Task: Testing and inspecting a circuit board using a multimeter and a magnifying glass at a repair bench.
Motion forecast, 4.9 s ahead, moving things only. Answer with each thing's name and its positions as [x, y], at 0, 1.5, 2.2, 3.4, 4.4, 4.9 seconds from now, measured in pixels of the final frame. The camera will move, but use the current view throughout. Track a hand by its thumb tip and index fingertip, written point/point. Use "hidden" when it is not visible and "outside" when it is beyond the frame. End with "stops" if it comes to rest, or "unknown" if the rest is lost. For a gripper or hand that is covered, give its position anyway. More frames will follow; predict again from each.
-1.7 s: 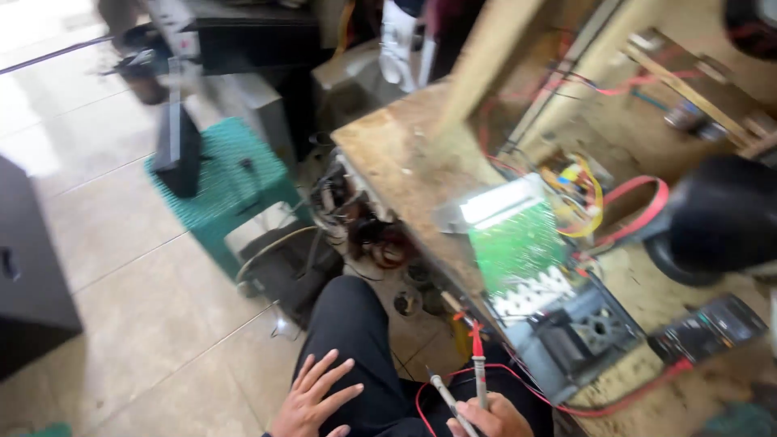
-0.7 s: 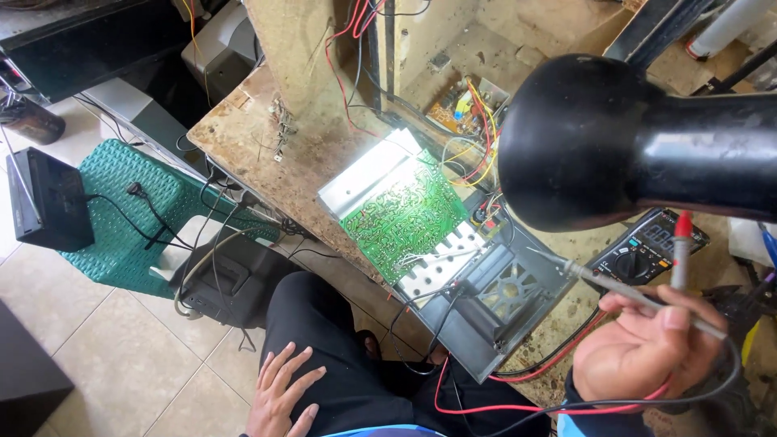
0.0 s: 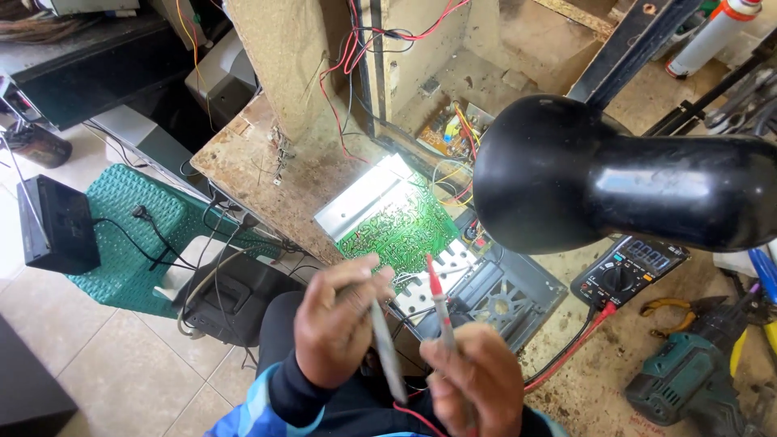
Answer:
red-tipped multimeter probe: [444, 320] [463, 219] [464, 221] [462, 225] [457, 223] [455, 222]
grey multimeter probe with black lead: [385, 342] [382, 223] [385, 220] stops
left hand: [375, 290]/[385, 273] [407, 218]/[398, 211] [408, 216]/[402, 207] stops
right hand: [437, 361]/[429, 342] [480, 219]/[489, 214] [481, 229]/[489, 221] [473, 226]/[485, 218] [484, 249]/[490, 263] [470, 229]/[478, 224]

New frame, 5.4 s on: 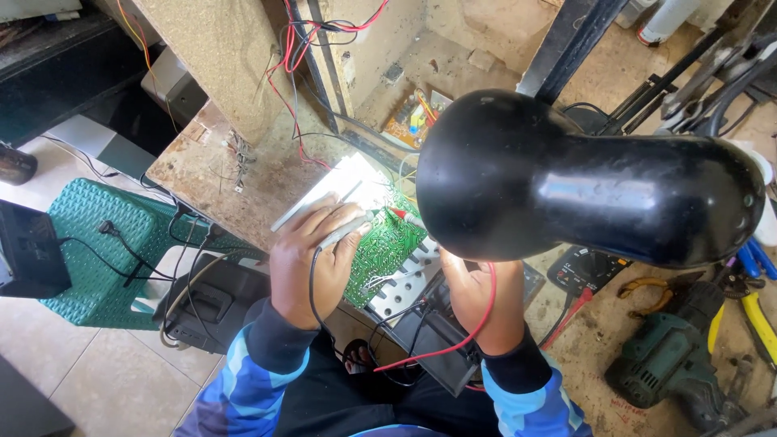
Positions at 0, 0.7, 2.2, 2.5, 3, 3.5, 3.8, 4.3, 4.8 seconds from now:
red-tipped multimeter probe: [416, 222] [411, 219] [413, 216] [434, 213] [450, 193] [443, 212] [437, 212] [435, 213] [401, 206]
grey multimeter probe with black lead: [345, 231] [344, 233] [348, 232] [353, 227] [363, 215] [353, 227] [359, 225] [359, 223] [341, 227]
right hand: [431, 226]/[442, 211] [406, 219]/[421, 192] [432, 217]/[437, 202] [446, 214]/[438, 212] [461, 193]/[453, 194] [454, 210]/[444, 214] [452, 216]/[440, 216] [449, 218]/[438, 213] [475, 218]/[469, 204]

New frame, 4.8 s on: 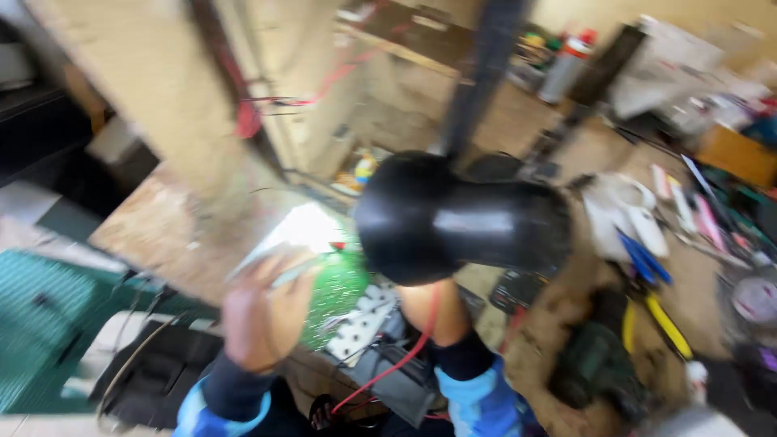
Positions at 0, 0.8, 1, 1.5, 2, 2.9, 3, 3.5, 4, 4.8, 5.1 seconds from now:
right hand: [414, 253]/[409, 242] [433, 243]/[431, 233] [431, 244]/[429, 234] [425, 247]/[422, 236] [405, 255]/[399, 245] [402, 257]/[395, 247] [405, 256]/[398, 247] [418, 256]/[412, 245] [418, 257]/[412, 248] [407, 258]/[399, 250] [404, 263]/[394, 256]

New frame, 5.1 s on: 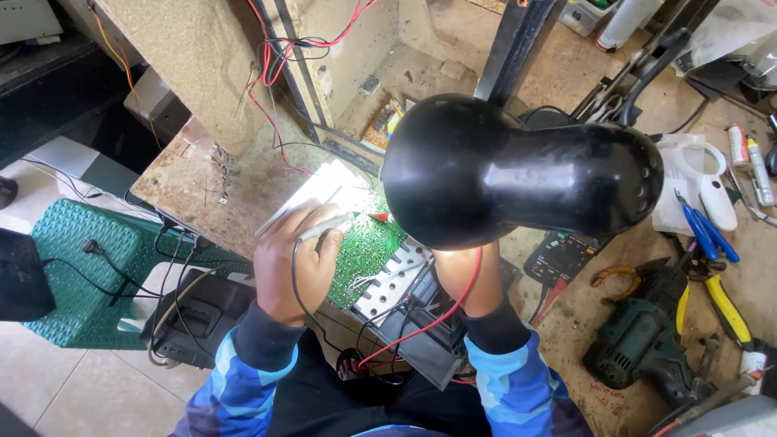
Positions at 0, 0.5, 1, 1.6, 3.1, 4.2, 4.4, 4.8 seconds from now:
red-tipped multimeter probe: [385, 217] [395, 220] [410, 220] stops
right hand: [436, 226]/[426, 219] [433, 227]/[422, 221] [425, 226]/[422, 221] [424, 215]/[416, 213] stops

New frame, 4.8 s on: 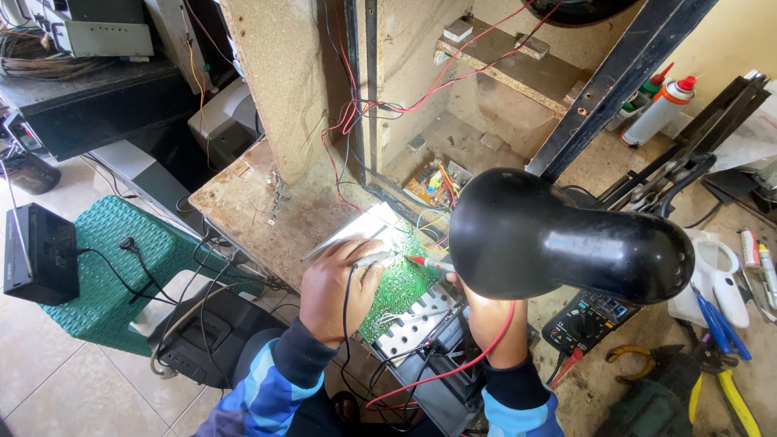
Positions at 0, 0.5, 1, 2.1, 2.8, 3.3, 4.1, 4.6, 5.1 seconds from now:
right hand: [463, 264]/[452, 261] [462, 270]/[457, 265] [465, 268]/[454, 262] [461, 266]/[454, 262] [457, 278]/[451, 266] [461, 284]/[450, 275] [460, 280]/[449, 273] stops

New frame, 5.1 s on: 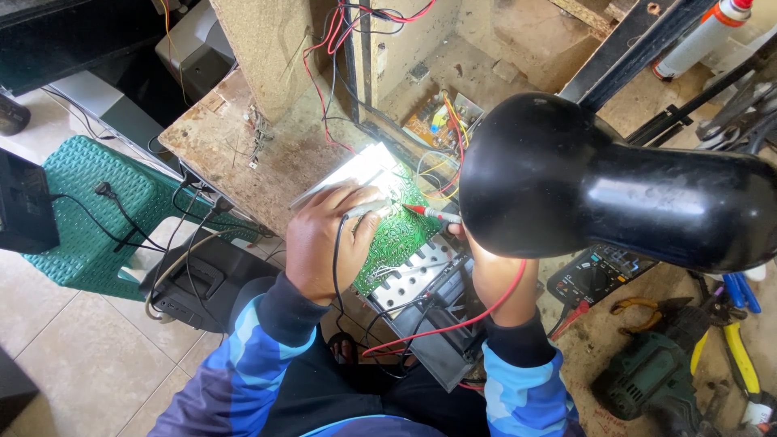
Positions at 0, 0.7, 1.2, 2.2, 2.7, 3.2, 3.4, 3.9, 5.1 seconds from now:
grey multimeter probe with black lead: [368, 209] [368, 209] [368, 210] [257, 339] [257, 333] [299, 305] [305, 302] stops
left hand: [382, 209]/[377, 193] [382, 209]/[377, 194] [383, 211]/[378, 197] [266, 334]/[265, 321] [267, 334]/[264, 309] [308, 311]/[308, 291] [315, 309]/[315, 289] stops

